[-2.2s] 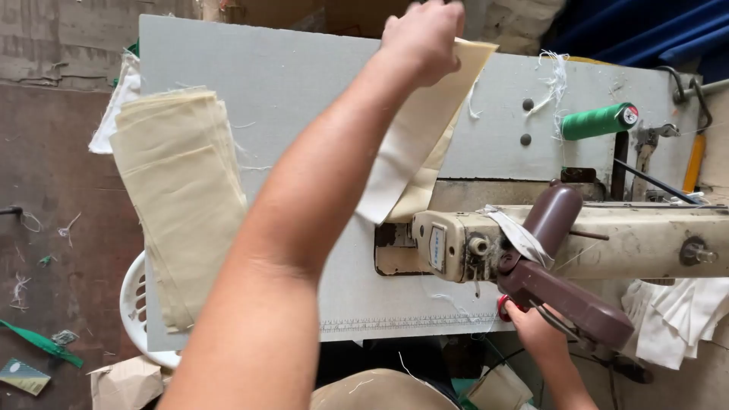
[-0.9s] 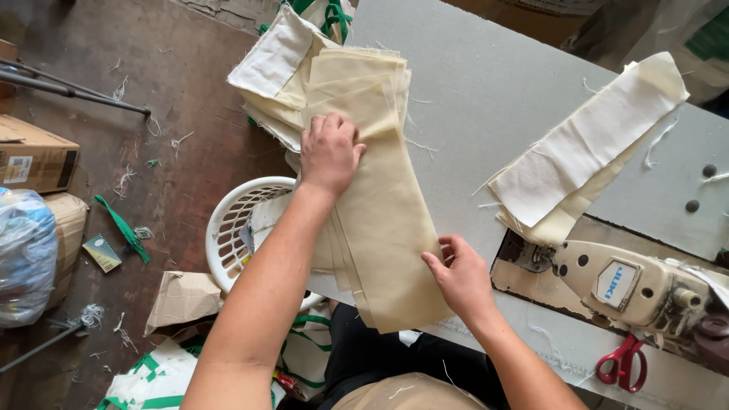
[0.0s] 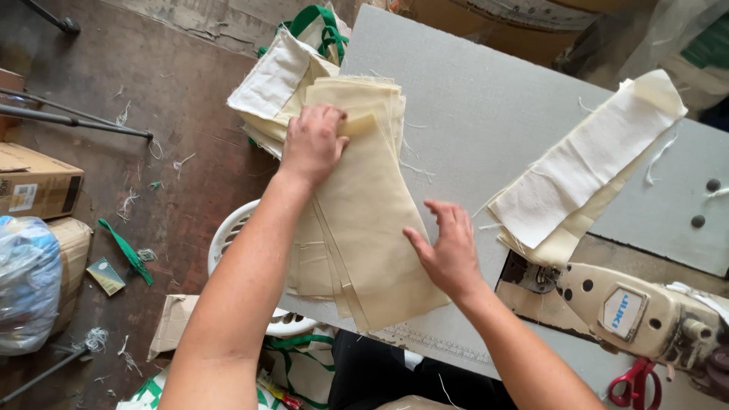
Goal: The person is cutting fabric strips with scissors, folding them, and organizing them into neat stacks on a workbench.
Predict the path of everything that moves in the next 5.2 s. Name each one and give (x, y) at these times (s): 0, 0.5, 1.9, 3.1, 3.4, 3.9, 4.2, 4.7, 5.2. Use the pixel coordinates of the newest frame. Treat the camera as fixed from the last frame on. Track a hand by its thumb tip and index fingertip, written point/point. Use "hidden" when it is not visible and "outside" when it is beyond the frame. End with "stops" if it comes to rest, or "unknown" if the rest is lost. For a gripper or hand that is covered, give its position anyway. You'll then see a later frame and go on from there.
beige fabric rectangle: (378, 222) (390, 221) (471, 227) (474, 224) (475, 222) (471, 222) (469, 221) (465, 220) (462, 220)
left hand: (345, 142)/(344, 119) (404, 145)/(402, 134) (446, 134)/(448, 134) (436, 125)/(444, 131) (431, 124)/(440, 131) (419, 130)/(435, 133) (412, 132)/(435, 131) (411, 129)/(435, 122) (411, 127)/(435, 122)
right hand: (405, 231)/(424, 204) (410, 230)/(406, 215) (503, 281)/(500, 280) (497, 317)/(521, 301) (499, 316)/(525, 304) (497, 317)/(521, 305) (496, 316)/(520, 303) (512, 305)/(511, 311) (509, 311)/(510, 317)

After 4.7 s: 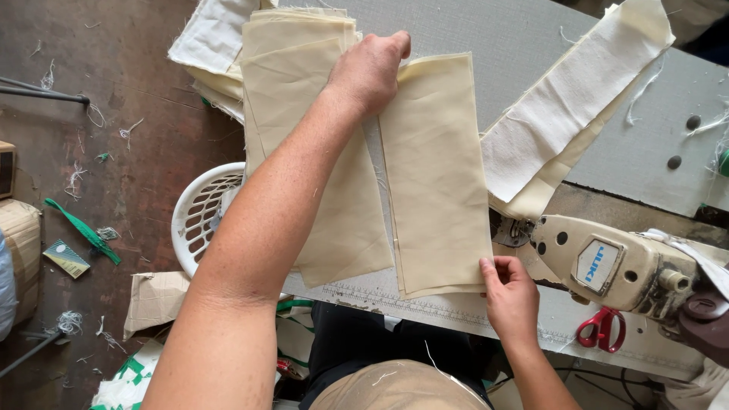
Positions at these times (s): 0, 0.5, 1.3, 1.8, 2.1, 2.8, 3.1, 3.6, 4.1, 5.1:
beige fabric rectangle: (435, 174) (433, 174) (434, 173) (431, 176) (432, 194) (441, 189) stops
beige fabric rectangle: (339, 191) (339, 191) (339, 191) (339, 191) (339, 191) (322, 161) (310, 154) (306, 157) (307, 152) (301, 134)
left hand: (370, 71)/(398, 61) (370, 69)/(398, 61) (370, 68)/(399, 59) (385, 68)/(403, 53) (532, 87)/(523, 70) (296, 63)/(288, 45) (288, 26)/(282, 35) (306, 51)/(300, 52) (302, 41)/(297, 48) (260, 0)/(268, 0)
right hand: (485, 260)/(484, 267) (482, 266)/(483, 273) (482, 261)/(483, 270) (481, 259)/(485, 265) (483, 258)/(488, 259) (420, 263)/(422, 264) (324, 276)/(321, 243) (335, 147)/(339, 132) (335, 89)/(343, 73) (343, 77)/(344, 75)

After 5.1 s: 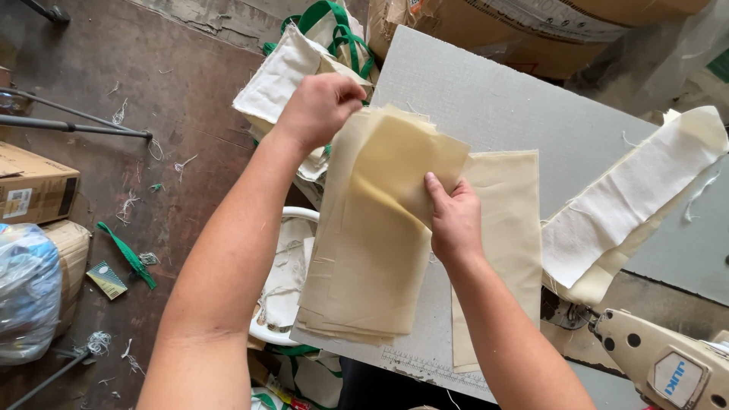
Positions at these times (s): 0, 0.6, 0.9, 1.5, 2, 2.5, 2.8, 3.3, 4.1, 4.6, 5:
beige fabric rectangle: (382, 216) (374, 225) (375, 219) (370, 237) outside hidden outside outside hidden (509, 295) (508, 259)
left hand: (358, 102)/(364, 101) (358, 124)/(368, 104) (358, 91)/(369, 90) (322, 227)/(306, 172) outside unknown
right hand: (430, 175)/(427, 169) (416, 172)/(417, 172) (414, 162)/(415, 161) (450, 165)/(455, 158) (693, 393)/(721, 368) unknown

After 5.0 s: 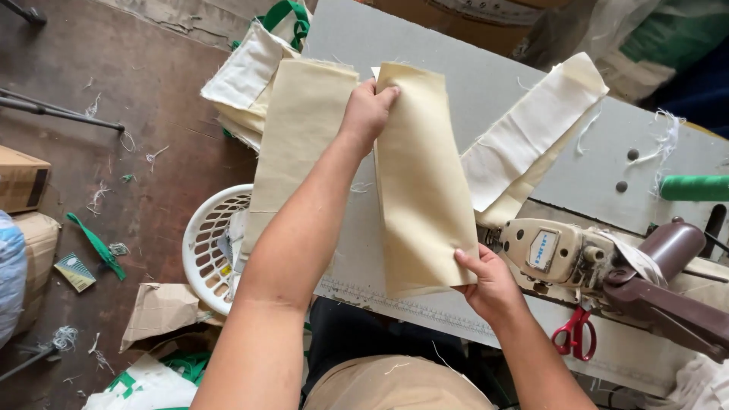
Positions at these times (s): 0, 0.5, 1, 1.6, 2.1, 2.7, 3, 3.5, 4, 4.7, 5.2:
white fabric strip: (524, 139) (524, 139) (524, 139) (524, 139) (524, 139) (524, 139) (524, 139) (544, 124) (575, 79) (411, 156) (435, 208)
beige fabric rectangle: (424, 182) (428, 185) (421, 188) (419, 188) (417, 188) (408, 196) (414, 204) (442, 184) stops
left hand: (399, 90)/(397, 91) (390, 107)/(389, 106) (366, 111)/(373, 110) (368, 109)/(376, 106) (408, 94)/(395, 71) (423, 104)/(447, 97) (486, 99)/(484, 87) (514, 104)/(520, 110) (542, 70)/(532, 72) (385, 156)/(383, 126) (397, 104)/(399, 88)
right hand: (456, 250)/(454, 242) (453, 247)/(457, 240) (449, 251)/(450, 243) (445, 252)/(447, 244) (447, 253)/(455, 249) (450, 254)/(453, 247) (454, 252)/(459, 248) (461, 251)/(467, 250) (467, 269)/(476, 254) (416, 269)/(437, 228) (446, 272)/(441, 256)

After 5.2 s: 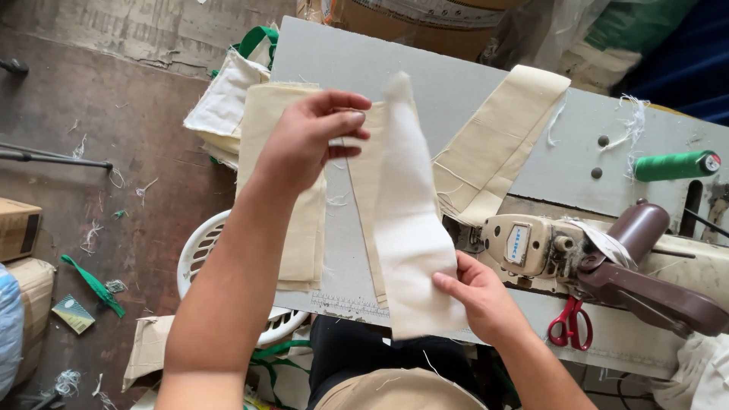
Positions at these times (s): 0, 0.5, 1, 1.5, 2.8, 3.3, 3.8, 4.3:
red-handled scissors: (569, 318) (569, 318) (569, 318) (569, 318) (571, 318) (572, 317) (494, 390) (442, 340)
white fabric strip: (410, 216) (429, 221) (401, 199) (383, 196) (381, 184) (387, 192) stops
left hand: (362, 120)/(363, 104) (434, 142)/(428, 123) (359, 98)/(360, 104) (349, 109)/(351, 113) (410, 243)/(405, 199) (404, 263)/(400, 210) (410, 271)/(406, 208) (410, 278)/(406, 208)
right hand: (431, 278)/(425, 262) (428, 264)/(430, 249) (432, 268)/(438, 261) (416, 267)/(421, 261) (571, 321)/(590, 309) (565, 337)/(575, 323) outside (430, 357)/(448, 368)

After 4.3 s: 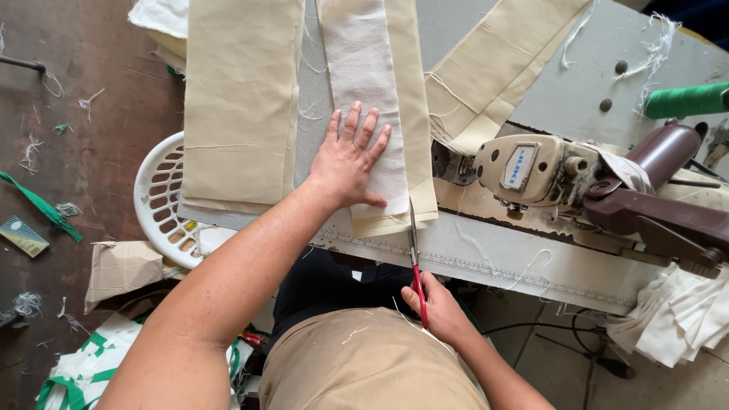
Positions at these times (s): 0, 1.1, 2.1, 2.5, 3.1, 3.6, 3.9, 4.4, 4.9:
red-handled scissors: (416, 271) (414, 255) (412, 218) (410, 198) (409, 180) (405, 157) (405, 148) (402, 129) (394, 105)
beige fabric rectangle: (412, 108) (412, 105) (412, 95) (414, 96) (413, 96) (413, 96) (413, 99) (414, 102) (412, 90)
left hand: (388, 207)/(389, 127) (384, 206)/(387, 129) (383, 205)/(383, 122) (393, 193)/(383, 123) (380, 161)/(379, 96) (376, 141)/(377, 83) (373, 117)/(375, 73) (374, 120)/(373, 45) (371, 120)/(368, 29)
right hand: (402, 287)/(419, 299) (397, 268)/(408, 282) (397, 237)/(409, 252) (390, 217)/(406, 233) (388, 203)/(404, 219) (387, 178)/(408, 198) (387, 170)/(405, 191) (380, 157)/(399, 175) (375, 130)/(398, 149)

